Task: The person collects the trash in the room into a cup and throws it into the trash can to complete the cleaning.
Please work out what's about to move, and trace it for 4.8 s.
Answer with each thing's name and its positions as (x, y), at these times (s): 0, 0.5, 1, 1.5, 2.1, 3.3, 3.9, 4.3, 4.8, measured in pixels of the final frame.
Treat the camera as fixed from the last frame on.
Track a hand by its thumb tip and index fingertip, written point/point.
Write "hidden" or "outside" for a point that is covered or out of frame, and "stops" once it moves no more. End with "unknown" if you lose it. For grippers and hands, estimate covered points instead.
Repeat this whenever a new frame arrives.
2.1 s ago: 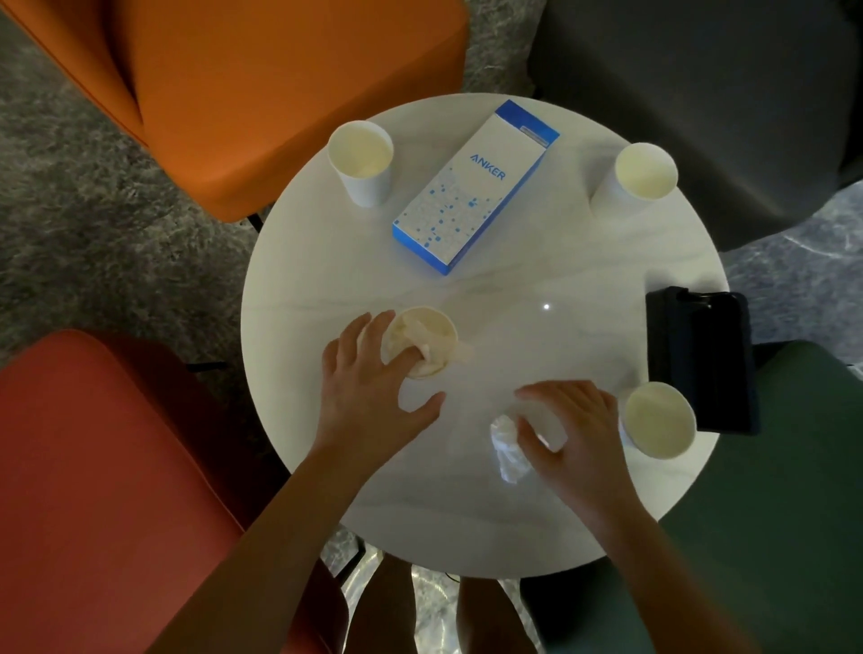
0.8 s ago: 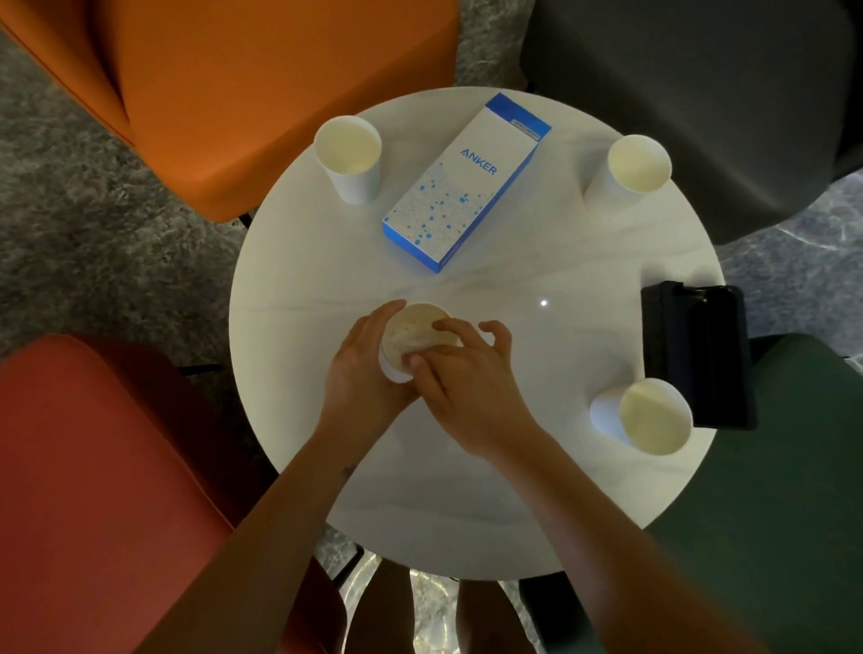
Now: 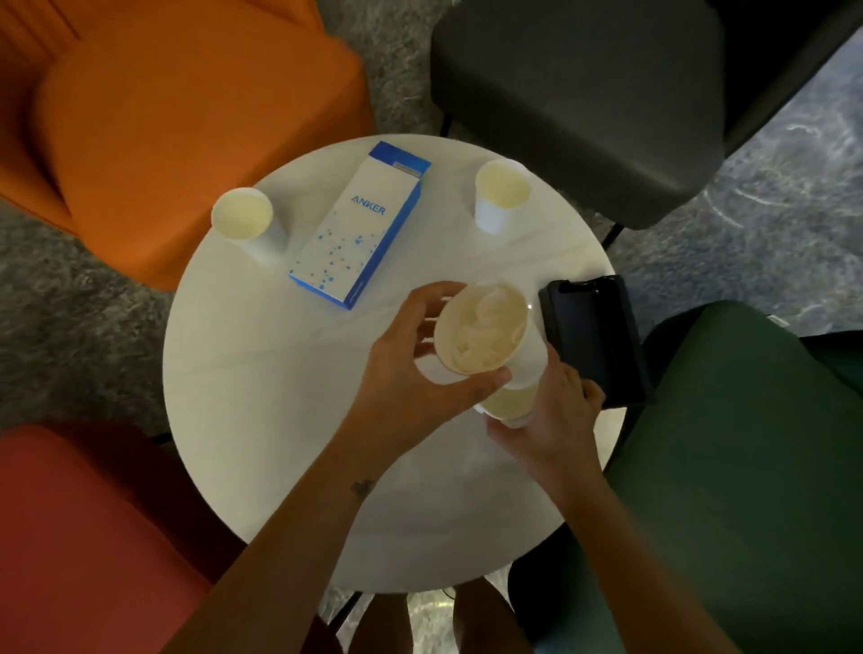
white paper cup stuffed with tissue: (485, 332) (459, 333) (359, 310) (333, 213) (291, 216) (329, 244) (444, 309) (503, 279) (561, 312)
empty white paper cup: (511, 402) (497, 366) hidden hidden hidden hidden hidden hidden hidden
empty white paper cup: (500, 194) (500, 194) (500, 194) (470, 209) (331, 241) hidden hidden hidden hidden
empty white paper cup: (248, 222) (248, 222) (248, 222) (248, 222) (248, 222) (375, 269) hidden hidden hidden
black plastic tray: (595, 340) (595, 340) (595, 340) (595, 340) (595, 340) (595, 340) (587, 343) (560, 350) (555, 379)
left hand: (508, 376)/(472, 293) (482, 369)/(453, 302) (383, 346)/(357, 278) (360, 243)/(324, 186) (316, 216)/(284, 195) (351, 263)/(323, 210) (467, 344)/(434, 272) (536, 320)/(489, 237) (574, 353)/(566, 271)
right hand: (482, 418)/(523, 337) (453, 389)/(502, 294) (422, 263)/(495, 198) (437, 226)/(486, 180) (285, 259)/(310, 190) (316, 284)/(374, 200) (619, 347)/(657, 318) (591, 359)/(601, 345) (581, 357)/(592, 336)

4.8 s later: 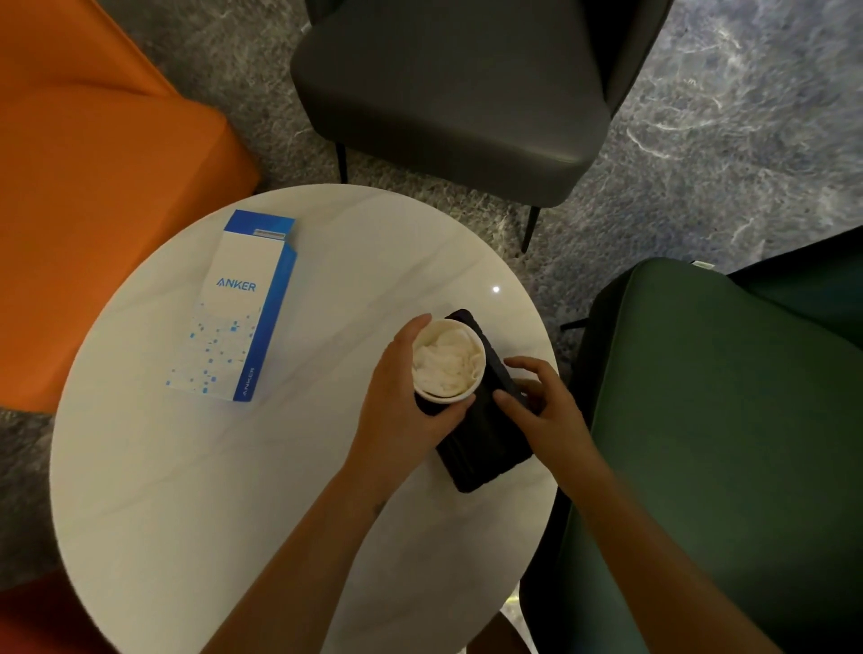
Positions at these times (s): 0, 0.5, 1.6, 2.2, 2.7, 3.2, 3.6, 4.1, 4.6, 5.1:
white paper cup stuffed with tissue: (446, 361) (439, 352) (762, 374) hidden hidden hidden hidden outside outside outside
blue and white Anker box: (235, 306) (235, 306) (489, 242) hidden hidden hidden hidden outside outside outside
black plastic tray: (479, 417) (467, 404) (639, 437) outside hidden hidden hidden outside outside outside
left hand: (477, 397)/(438, 318) (408, 361)/(380, 295) (474, 329)/(427, 227) unknown
right hand: (493, 390)/(501, 362) (501, 371)/(501, 353) (728, 431)/(746, 419) unknown

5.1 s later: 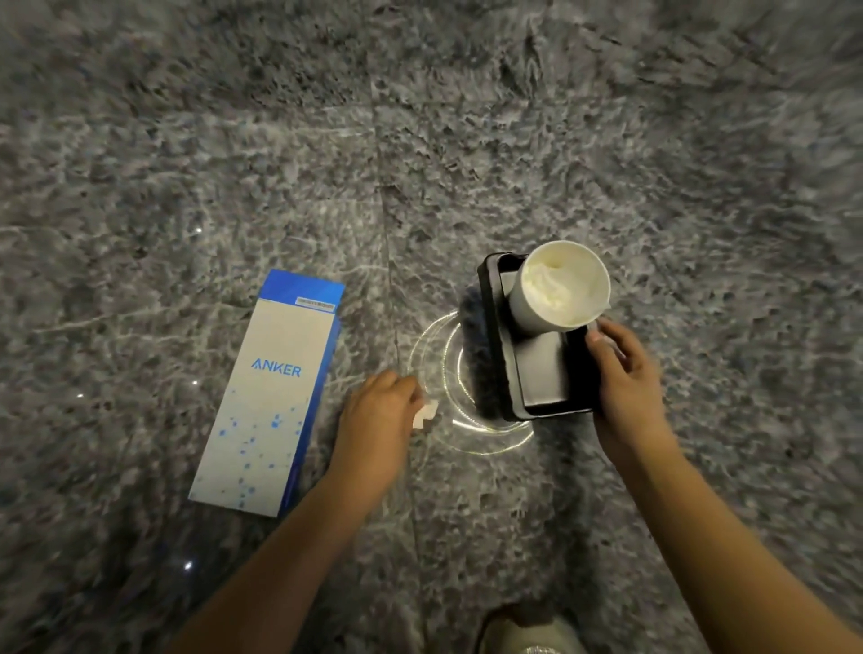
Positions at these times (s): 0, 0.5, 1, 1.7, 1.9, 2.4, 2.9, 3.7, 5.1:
white paper cup stuffed with tissue: (561, 287) (544, 288) (537, 271) hidden hidden hidden hidden outside outside
blue and white Anker box: (270, 392) (270, 392) (273, 377) hidden hidden hidden hidden outside outside
black plastic tray: (541, 344) (528, 346) (518, 329) outside hidden hidden outside outside outside
flat white paper scrap: (423, 411) (520, 377) (509, 362) outside hidden hidden outside outside outside
left hand: (422, 391)/(417, 392) (519, 355)/(508, 351) (331, 385)/(240, 316) unknown
right hand: (587, 332)/(586, 318) (572, 332)/(575, 320) (564, 317)/(564, 305) unknown

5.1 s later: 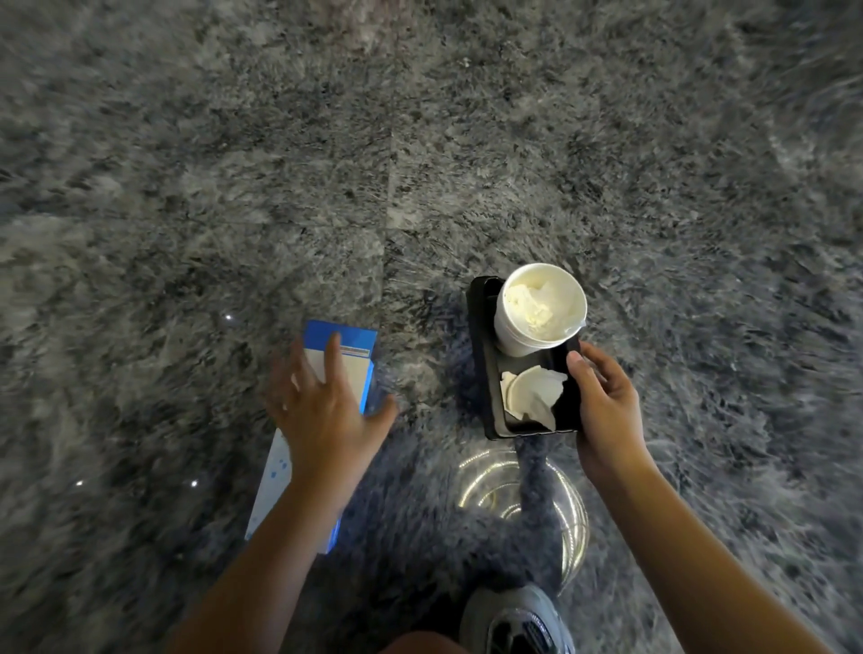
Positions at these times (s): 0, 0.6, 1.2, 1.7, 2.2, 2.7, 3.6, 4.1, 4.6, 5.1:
white paper cup stuffed with tissue: (541, 307) (561, 220) hidden hidden hidden hidden outside outside outside outside
blue and white Anker box: (314, 434) (299, 340) hidden hidden hidden hidden outside outside outside outside
black plastic tray: (526, 361) (537, 292) hidden hidden hidden hidden outside outside outside outside
flat white paper scrap: (508, 388) (513, 325) hidden hidden hidden hidden hidden hidden hidden hidden
torn white paper cup piece: (537, 395) (546, 338) hidden hidden hidden hidden outside outside outside outside
left hand: (389, 392)/(329, 338) (364, 329)/(271, 240) unknown
right hand: (568, 353)/(571, 343) (590, 281)/(592, 271) unknown

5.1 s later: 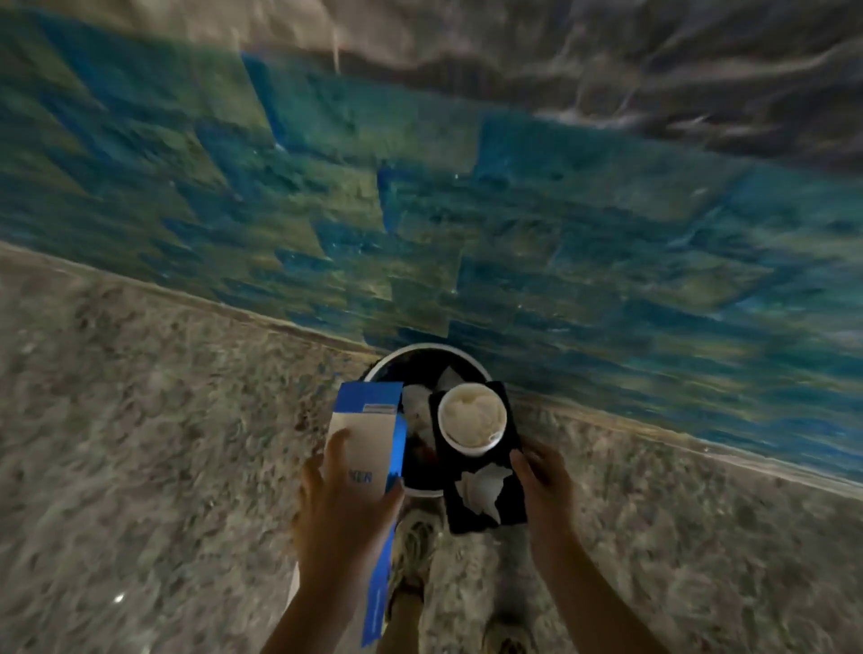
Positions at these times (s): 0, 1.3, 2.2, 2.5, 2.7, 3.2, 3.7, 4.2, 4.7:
blue and white Anker box: (355, 492) (419, 392) hidden hidden hidden hidden hidden hidden hidden
black plastic tray: (479, 461) (456, 407) hidden hidden hidden hidden hidden hidden hidden
left hand: (398, 473)/(343, 433) (428, 395)/(391, 362) unknown
right hand: (510, 452)/(514, 444) (476, 390)/(482, 377) unknown

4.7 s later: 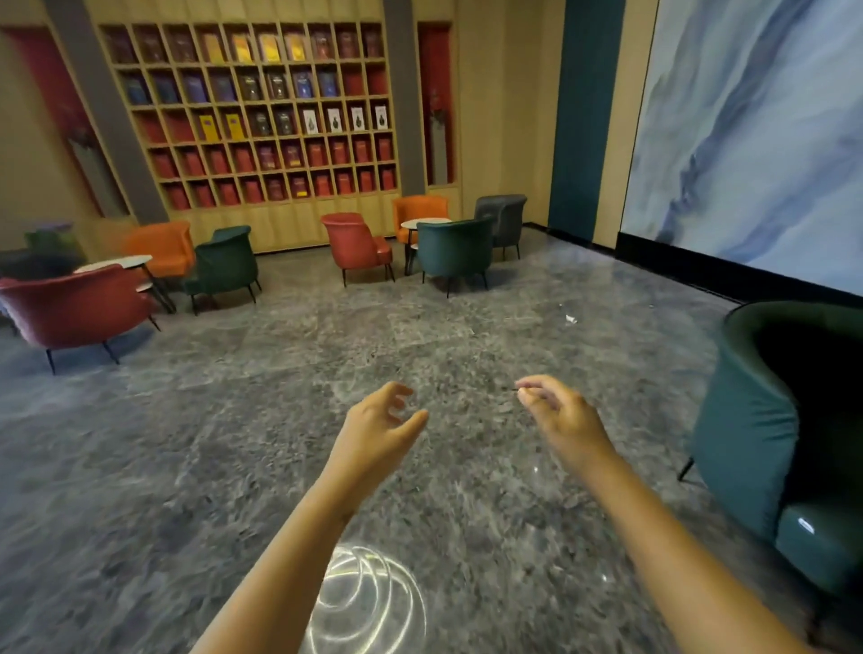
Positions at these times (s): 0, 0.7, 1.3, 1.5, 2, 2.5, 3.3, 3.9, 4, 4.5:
left hand: (426, 408)/(417, 391) (494, 250)/(493, 247) (513, 225)/(511, 224) (524, 218)/(523, 218) (557, 212)/(557, 211) (565, 209)/(565, 208) (574, 263)/(575, 262) (562, 305)/(564, 305) stops
right hand: (518, 392)/(514, 388) (522, 254)/(521, 254) (535, 227)/(535, 228) (546, 221)/(546, 223) (578, 218)/(578, 218) (582, 214)/(583, 214) (581, 267)/(583, 267) (573, 301)/(575, 301) stops

